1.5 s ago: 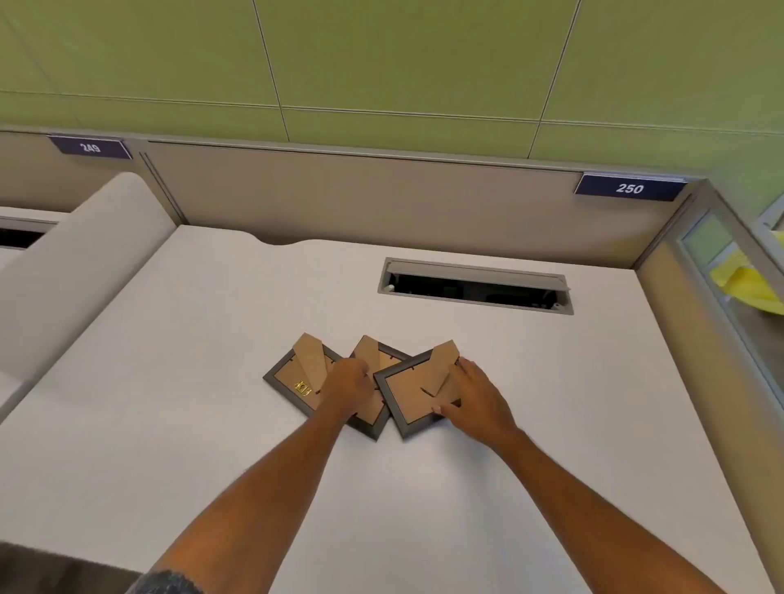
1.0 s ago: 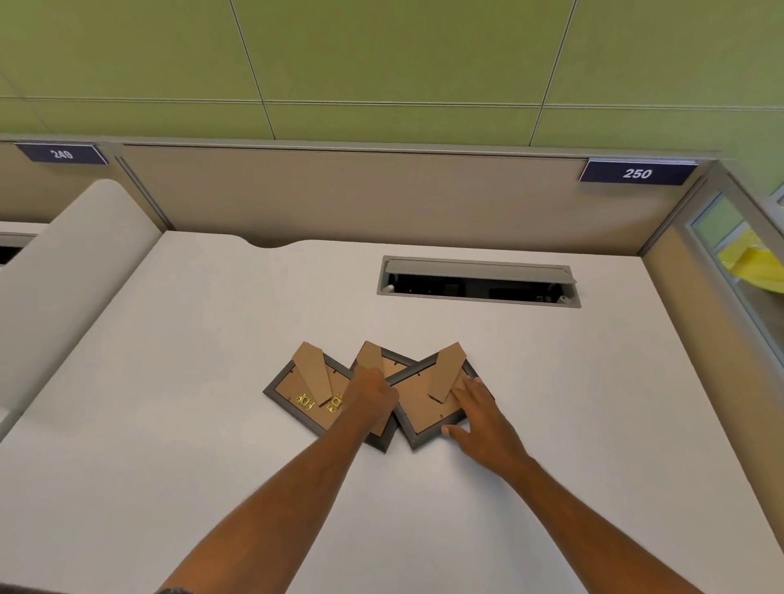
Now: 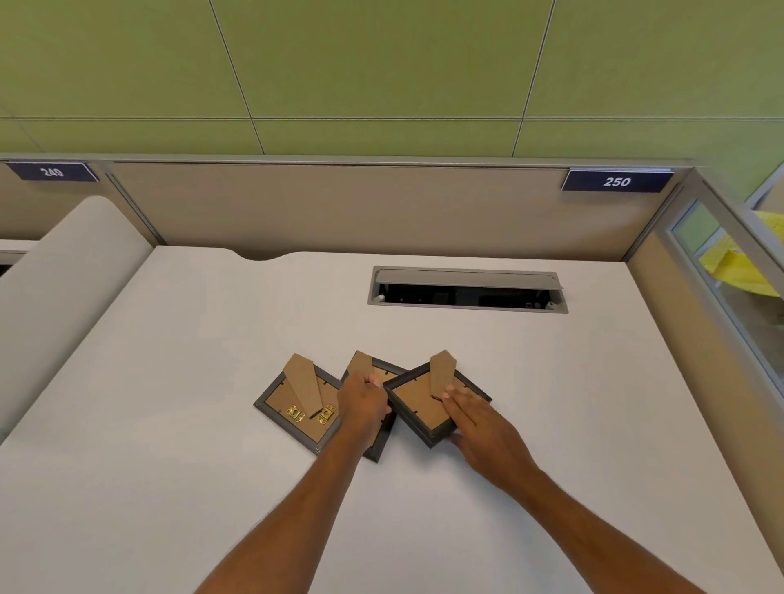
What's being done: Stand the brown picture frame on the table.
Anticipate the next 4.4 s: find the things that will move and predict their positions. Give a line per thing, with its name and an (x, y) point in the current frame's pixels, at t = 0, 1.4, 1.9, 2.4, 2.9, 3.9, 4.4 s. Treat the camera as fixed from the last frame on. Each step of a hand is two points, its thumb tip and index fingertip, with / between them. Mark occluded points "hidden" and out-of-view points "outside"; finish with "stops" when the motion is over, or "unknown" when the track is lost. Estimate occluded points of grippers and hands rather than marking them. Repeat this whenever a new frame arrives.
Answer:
brown picture frame with birthday print: (436, 398) (458, 357) (474, 359) (486, 354) (497, 340) stops
left hand: (369, 386)/(377, 385) (406, 313)/(422, 337) (433, 333)/(444, 348) (457, 310)/(469, 323) (469, 290)/(478, 309) (459, 292)/(474, 315) (378, 325)/(391, 337)
right hand: (453, 444)/(451, 400) (496, 335)/(487, 333) (512, 339)/(502, 341) (528, 325)/(513, 333) (546, 308)/(519, 315) (555, 316)/(527, 322) (551, 343)/(528, 360)

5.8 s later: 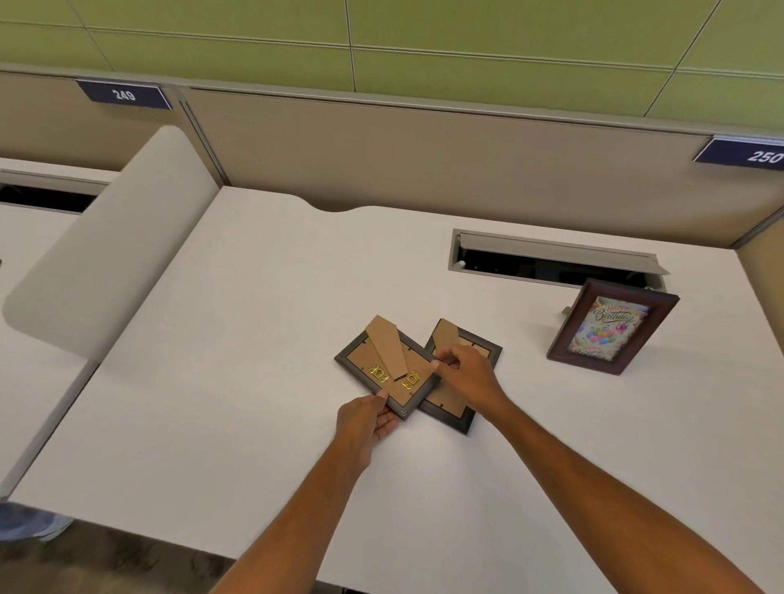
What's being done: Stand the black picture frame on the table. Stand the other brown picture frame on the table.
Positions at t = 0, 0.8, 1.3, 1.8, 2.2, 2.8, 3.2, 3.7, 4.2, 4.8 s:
black picture frame with flower pot print: (388, 366) (402, 354) (396, 336) (396, 333) (395, 334) (383, 309) (374, 296) (370, 300) stops
left hand: (384, 398)/(386, 400) (366, 363)/(374, 370) (343, 307)/(360, 327) (347, 295)/(377, 315) (343, 295)/(375, 312) (340, 263)/(365, 281) (333, 255)/(354, 270) (330, 263)/(352, 273) (304, 287)/(319, 300) (378, 367)/(382, 373)
right hand: (435, 363)/(437, 358) (452, 363)/(425, 344) (429, 322)/(422, 315) (430, 304)/(425, 292) (421, 297)/(418, 284) (412, 261)/(400, 262) (406, 247)/(390, 260) (400, 256)/(387, 268) (421, 265)/(415, 272) (492, 344)/(480, 362)

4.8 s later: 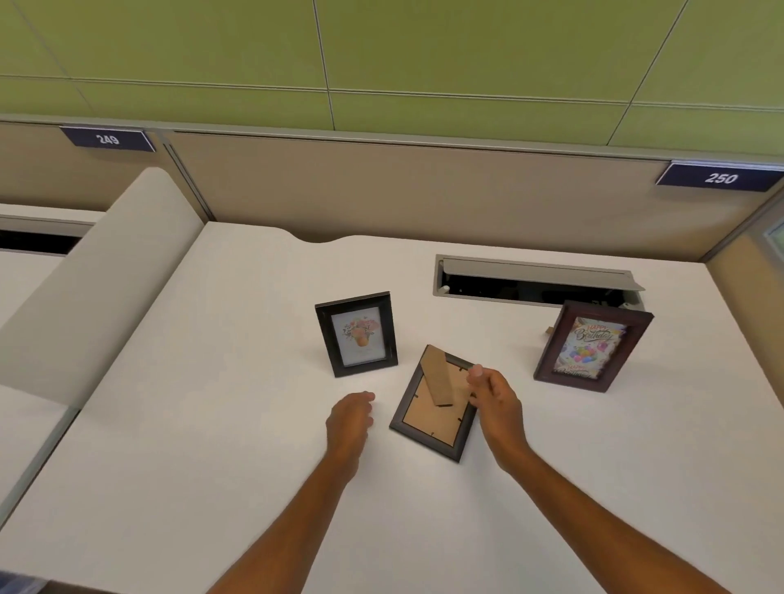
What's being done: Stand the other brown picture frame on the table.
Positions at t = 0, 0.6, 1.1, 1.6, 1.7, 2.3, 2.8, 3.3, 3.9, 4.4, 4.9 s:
brown picture frame with donut print: (439, 402) (440, 401) (444, 394) (456, 381) (459, 384) (478, 369) (478, 362) (476, 356) (476, 331) stops
left hand: (367, 399)/(371, 404) (394, 396)/(401, 415) (400, 398)/(407, 402) (418, 403)/(429, 378) (421, 400)/(432, 376) (442, 363)/(450, 352) (446, 343)/(452, 343) (451, 314)/(461, 320) (456, 290)/(465, 300) (457, 292)/(465, 304) (439, 331)/(430, 323)
right hand: (478, 370)/(468, 388) (478, 408)/(469, 434) (473, 413)/(476, 424) (489, 400)/(491, 399) (492, 396)/(494, 396) (539, 333)/(504, 351) (541, 321)/(505, 335) (532, 307)/(497, 323) (534, 281)/(494, 301) (535, 282)/(494, 302) (537, 313)/(513, 324)

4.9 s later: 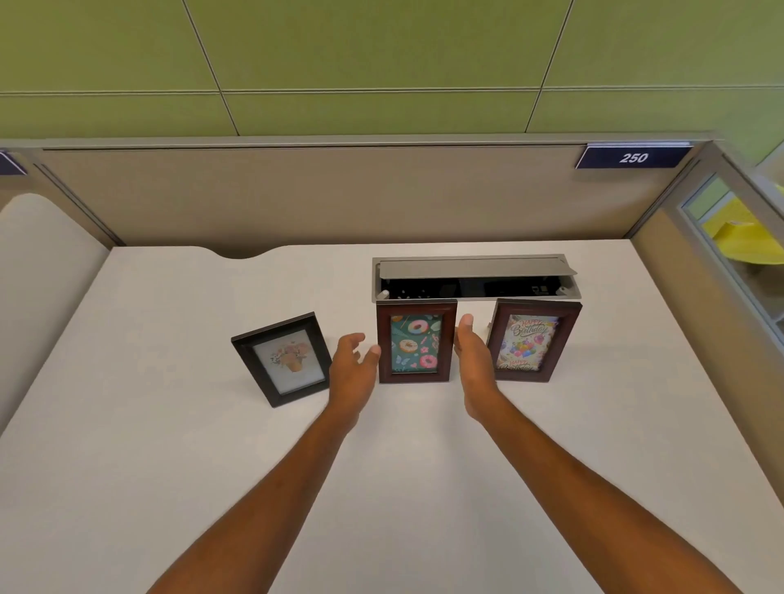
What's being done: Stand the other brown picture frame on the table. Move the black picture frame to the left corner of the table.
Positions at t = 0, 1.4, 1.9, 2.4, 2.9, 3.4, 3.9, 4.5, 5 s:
black picture frame with flower pot print: (287, 359) (290, 360) (287, 368) (219, 343) (135, 285) (102, 250) stops
left hand: (374, 346)/(366, 337) (221, 355)/(257, 365) (230, 345)/(261, 344) (149, 323)/(189, 319) (59, 262)/(94, 260) (27, 230)/(67, 234) (36, 229)/(68, 232) (46, 279)/(78, 287) (160, 295)/(183, 304)
right hand: (470, 316)/(447, 330) (306, 314)/(312, 332) (298, 307)/(291, 333) (222, 283)/(221, 318) (119, 223)/(131, 258) (86, 195)/(100, 232) (84, 193)/(96, 226) (124, 220)/(146, 245) (191, 258)/(194, 286)

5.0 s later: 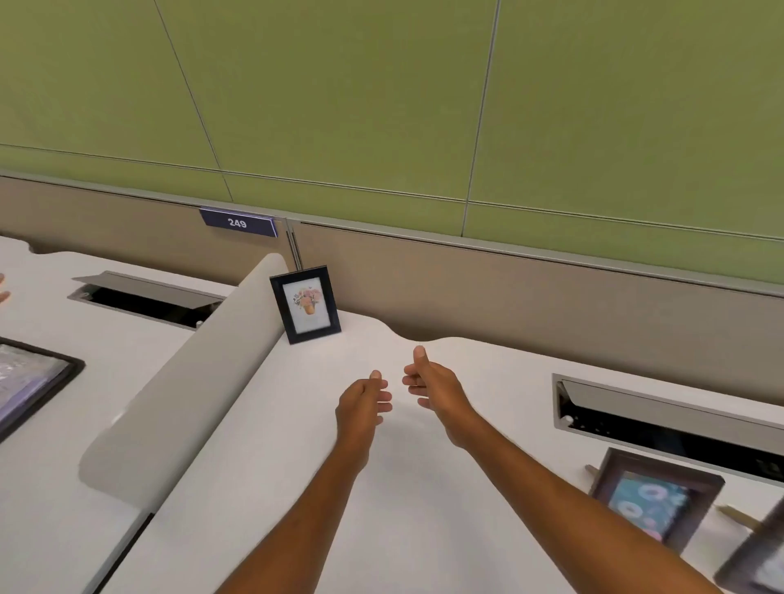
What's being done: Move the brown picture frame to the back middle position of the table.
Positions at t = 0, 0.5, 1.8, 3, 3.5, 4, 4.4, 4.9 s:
brown picture frame with donut print: (649, 505) (649, 505) (642, 514) (548, 390) (521, 348) stops
left hand: (373, 374)/(387, 387) (503, 419)/(513, 438) (619, 477)/(603, 490) (529, 342)/(543, 366) (504, 306)/(513, 327) (497, 307)/(507, 328) (475, 326)/(472, 336) (553, 392)/(545, 396)
right hand: (419, 349)/(404, 373) (562, 419)/(534, 436) (732, 482)/(685, 501) (611, 349)/(572, 375) (568, 308)/(539, 332) (559, 309)/(535, 332) (570, 316)/(558, 339) (647, 380)/(619, 408)

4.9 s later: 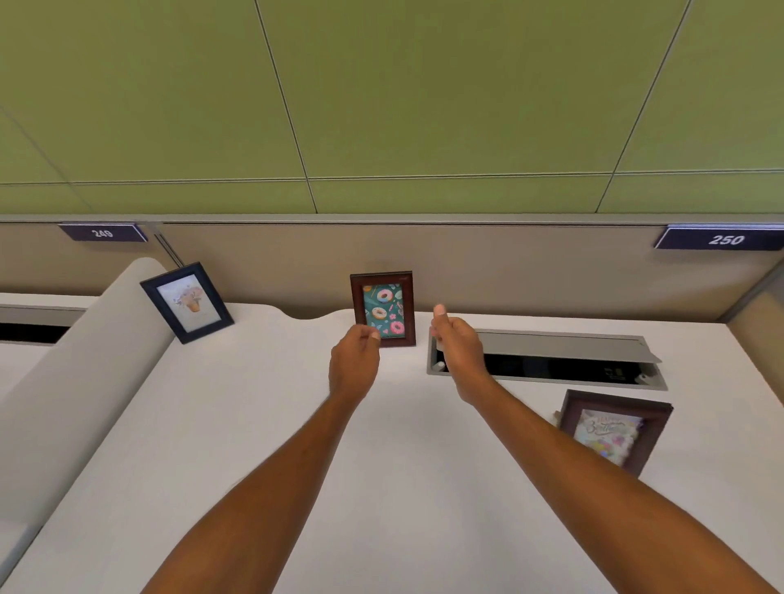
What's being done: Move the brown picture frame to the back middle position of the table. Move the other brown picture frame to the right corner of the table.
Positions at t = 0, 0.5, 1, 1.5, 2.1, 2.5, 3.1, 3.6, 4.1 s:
brown picture frame with birthday print: (610, 434) (610, 434) (610, 434) (610, 434) (612, 447) (620, 443) (710, 416) (768, 367) (759, 329)
left hand: (383, 341)/(382, 345) (458, 405)/(459, 414) (512, 449)/(514, 459) (564, 434)/(557, 441) (572, 402)/(591, 421) (584, 392)/(603, 412) (676, 359)/(689, 381) (737, 304)/(739, 333) (726, 272)/(748, 301)
right hand: (454, 315)/(444, 344) (527, 391)/(503, 411) (634, 461)/(607, 474) (711, 450)/(685, 463) (672, 416)/(637, 427) (682, 413)/(647, 424) outside/(739, 402) outside outside

